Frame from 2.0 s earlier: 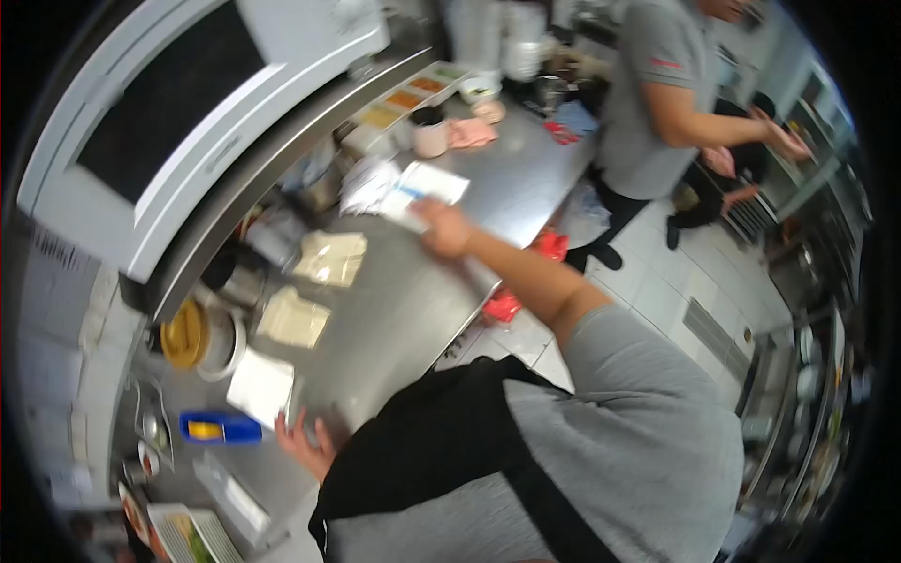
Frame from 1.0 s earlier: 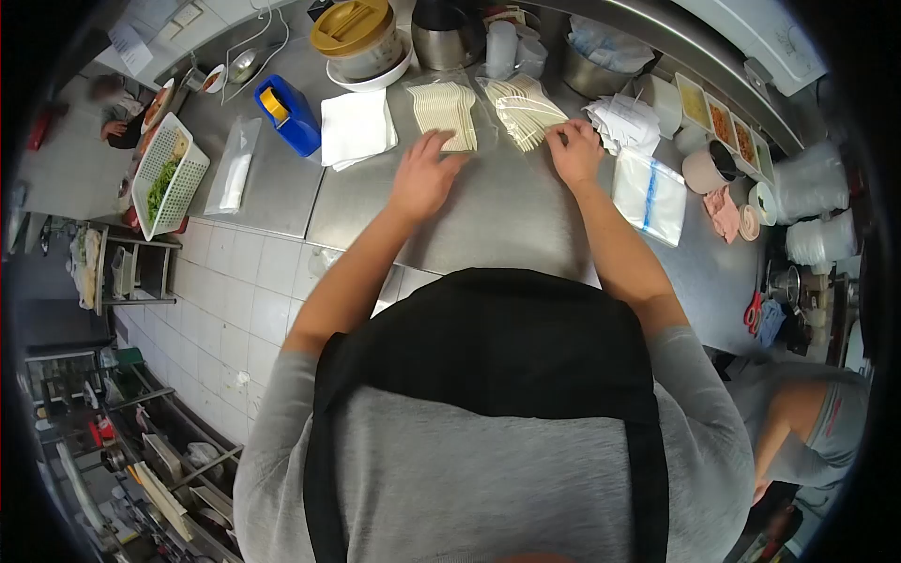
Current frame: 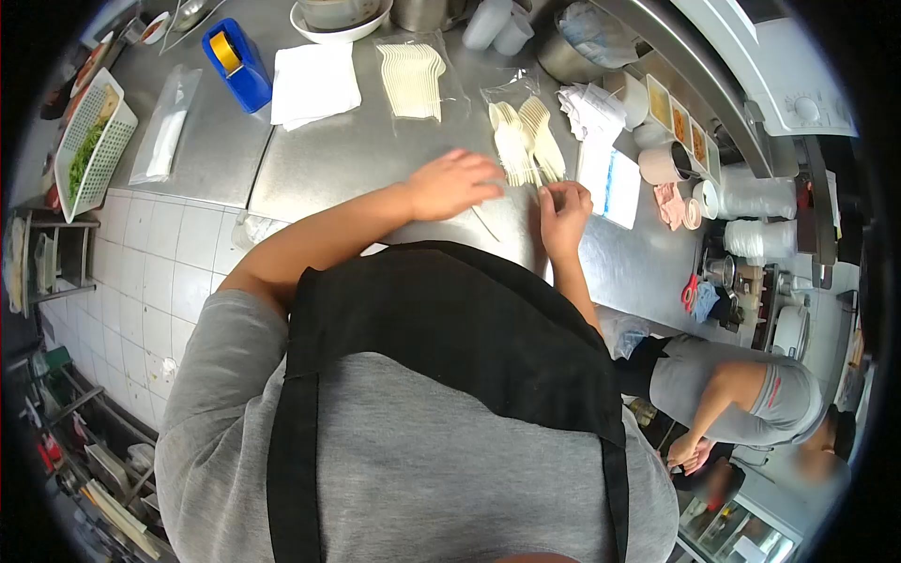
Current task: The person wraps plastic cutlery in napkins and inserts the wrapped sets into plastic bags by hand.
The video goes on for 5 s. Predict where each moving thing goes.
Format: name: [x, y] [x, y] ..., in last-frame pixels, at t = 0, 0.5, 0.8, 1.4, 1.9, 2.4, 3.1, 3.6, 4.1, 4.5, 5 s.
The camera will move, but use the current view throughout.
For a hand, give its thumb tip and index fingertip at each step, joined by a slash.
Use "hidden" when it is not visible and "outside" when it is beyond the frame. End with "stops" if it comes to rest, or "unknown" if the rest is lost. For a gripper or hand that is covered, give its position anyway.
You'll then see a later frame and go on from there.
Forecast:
pack of plastic spoons: [527, 139] [497, 112] [497, 112] [497, 112] [497, 112] [514, 100] stops
cream plastic fork: [481, 221] [466, 169] [467, 192] [464, 209] [464, 209] [464, 209] [460, 207] [461, 210] [462, 209] [485, 175] [408, 181]
cream plastic spoon: [536, 166] [531, 134] [531, 174] [528, 170] [535, 169] [544, 221] [461, 207] [461, 208] [461, 206] [486, 173] [408, 180]
white paper napkin: [314, 82] [314, 82] [314, 82] [314, 82] [314, 82] [314, 82] [314, 82] [314, 82] [314, 80] [408, 182] [400, 197]
left hand: [479, 202]/[494, 198] [429, 160]/[442, 148] [439, 190]/[451, 171] [366, 155]/[381, 132] [326, 113]/[327, 90] [493, 135]/[521, 128] [306, 120]/[311, 97] [313, 114]/[315, 103] [309, 101]/[309, 97] [385, 233]/[395, 225] [364, 241]/[375, 230]
right hand: [544, 191]/[552, 188] [535, 157]/[542, 158] [533, 202]/[549, 187] [535, 189]/[540, 182] [537, 193]/[545, 185] [549, 241]/[553, 234] [465, 219]/[470, 204] [467, 222]/[474, 210] [468, 219]/[475, 211] [491, 192]/[496, 183] [414, 194]/[421, 179]

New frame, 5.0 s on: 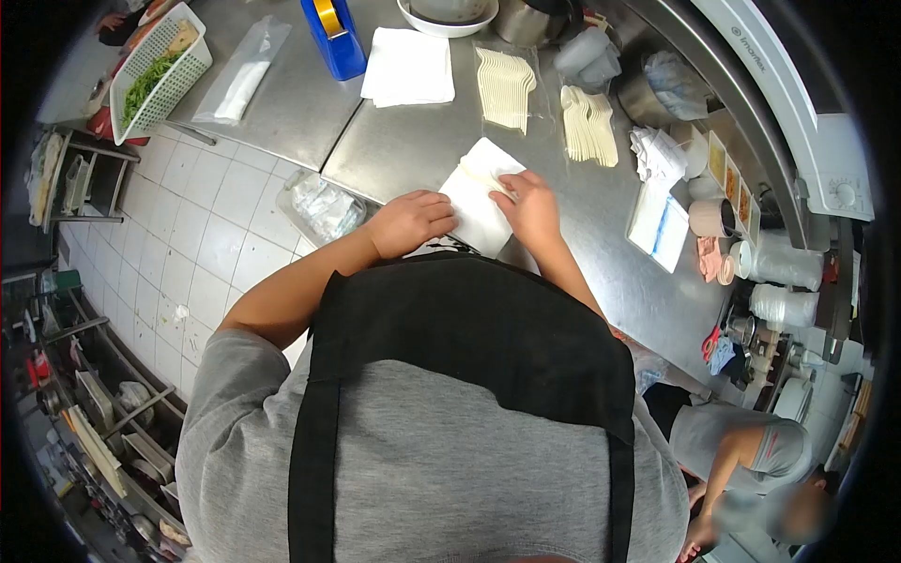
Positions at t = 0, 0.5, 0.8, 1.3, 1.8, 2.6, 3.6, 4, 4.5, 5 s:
white paper napkin: [479, 197] [488, 192] [489, 192] [489, 197] [490, 191] [495, 178] [621, 263] [676, 313] stops
left hand: [439, 230]/[453, 223] [426, 227]/[450, 208] [439, 217]/[450, 200] [434, 236]/[442, 222] [451, 212]/[456, 187] [472, 159]/[470, 142] [620, 241]/[620, 230] [695, 264]/[702, 267] [706, 262]/[712, 262] [656, 231]/[663, 227]
right hand: [493, 197]/[502, 185] [498, 251]/[493, 230] [504, 247]/[493, 230] [502, 256]/[491, 237] [519, 207]/[526, 202] [514, 177]/[525, 166] [633, 275]/[628, 264] [675, 325]/[681, 310] stops

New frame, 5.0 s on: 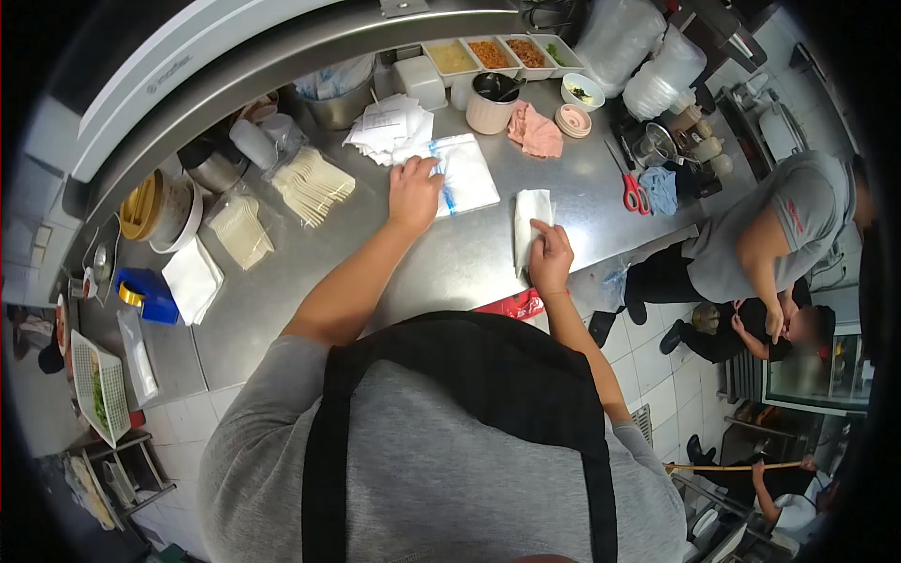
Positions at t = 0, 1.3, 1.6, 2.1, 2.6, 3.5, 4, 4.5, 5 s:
white paper napkin: [531, 229] [532, 230] [535, 224] [446, 186] [420, 204] [397, 243] [352, 231] [340, 261] [339, 322]
clear plastic bag: hidden [447, 199] [438, 193] [408, 227] [222, 246] [313, 270] [324, 232] [358, 258] [350, 296]
left hand: [438, 188]/[440, 178] [443, 207]/[442, 202] [425, 184]/[438, 166] [428, 283]/[428, 275] [191, 288]/[177, 288] [320, 276]/[334, 260] [377, 287]/[380, 253] [406, 326]/[432, 290] [283, 280]/[287, 273]
right hand: [543, 239]/[535, 223] [540, 241]/[533, 225] [547, 234]/[538, 218] [452, 189]/[447, 181] [432, 201]/[415, 196] [394, 250]/[399, 242] [398, 285]/[380, 267] [352, 273]/[334, 244] [350, 323]/[336, 317]

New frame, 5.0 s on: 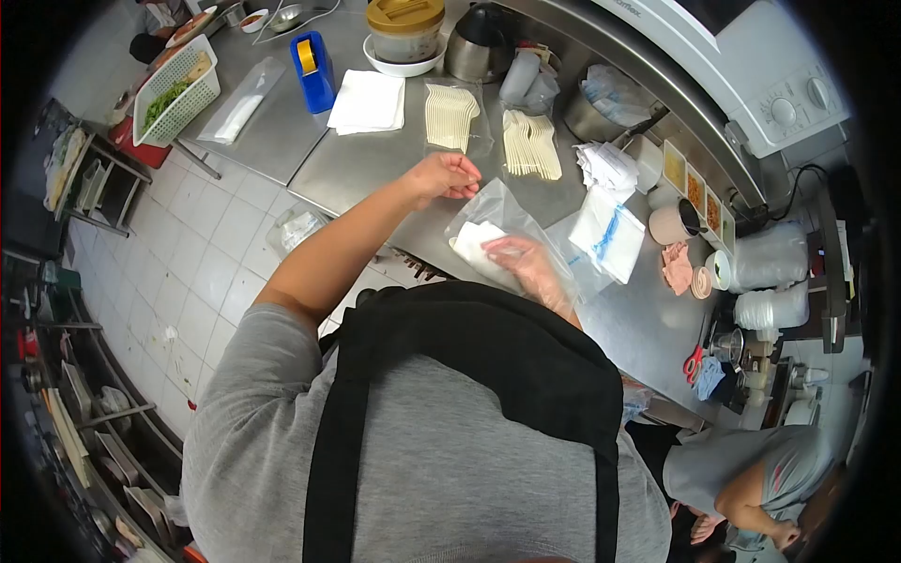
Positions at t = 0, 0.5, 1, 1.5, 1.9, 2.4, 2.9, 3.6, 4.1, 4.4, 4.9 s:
white paper napkin: [484, 251] [479, 237] [468, 228] [291, 90] [220, 105] [235, 107] [224, 107] stops
clear plastic bag: [508, 242] [499, 230] [495, 227] [328, 81] [238, 87] [247, 92] [237, 91] stops
pink metal cup: [673, 221] [673, 221] [673, 221] [673, 221] [673, 221] [673, 220] [679, 230] [583, 179] [277, 58] [254, 69] [213, 31]
left hand: [479, 179]/[480, 179] [475, 190]/[473, 191] [464, 202]/[475, 196] [264, 94]/[256, 90] [200, 113]/[186, 122] [226, 111]/[193, 121] [242, 134]/[212, 131] [300, 122]/[295, 114] [299, 116]/[296, 121] stops
right hand: [490, 259]/[482, 245] [497, 254]/[480, 237] [478, 250]/[463, 222] [517, 225]/[552, 148] [455, 216]/[488, 147] [648, 206]/[697, 218] [672, 214]/[707, 223] [531, 174]/[632, 87] unknown

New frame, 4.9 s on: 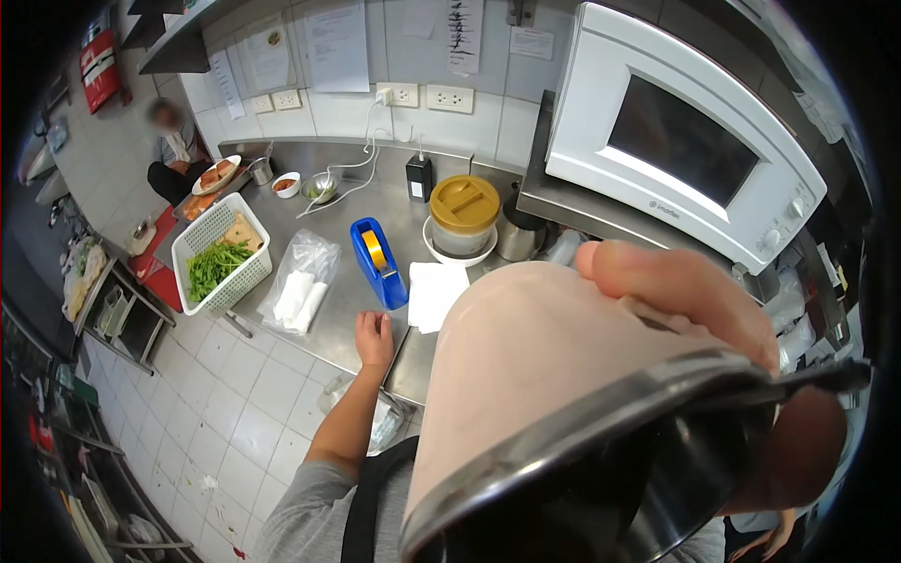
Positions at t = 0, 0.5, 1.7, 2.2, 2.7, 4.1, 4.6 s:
pink metal cup: [584, 415] [660, 467] [789, 485] hidden [804, 489] [697, 327] [693, 331]
left hand: [386, 315]/[382, 320] [387, 317]/[384, 322] [387, 317]/[384, 323] [388, 318]/[385, 324] [386, 318]/[384, 324] [397, 335]/[388, 331] [404, 336]/[395, 329]
right hand: [587, 471]/[706, 154] [605, 551]/[792, 97] unknown

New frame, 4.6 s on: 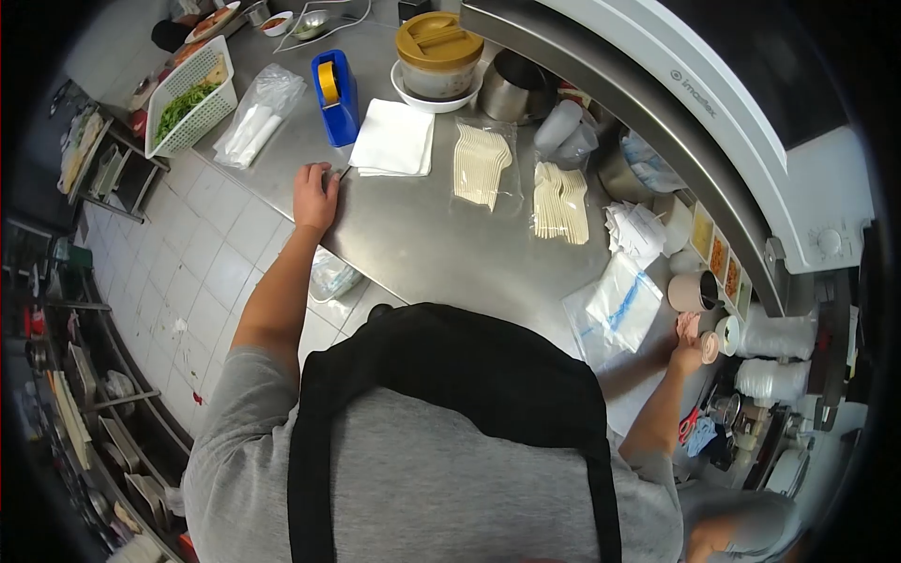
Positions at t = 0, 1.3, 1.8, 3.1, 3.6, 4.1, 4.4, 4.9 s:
white paper napkin: [393, 138] [402, 139] [446, 252] [437, 255] stops
cream plastic fork: hidden [494, 186] [512, 203] [525, 286] stops
cream plastic spoon: hidden hidden hidden hidden hidden [562, 211] [563, 201] [569, 270]
left hand: [335, 176]/[328, 168] [395, 154]/[393, 151] [417, 297]/[420, 285] [423, 303]/[428, 296] stops
right hand: [684, 333]/[688, 341] [496, 201]/[502, 203] [513, 234]/[517, 242] [558, 231]/[568, 227] [551, 230]/[560, 229] [557, 222]/[563, 218] [557, 214]/[566, 212] [578, 313]/[580, 311]

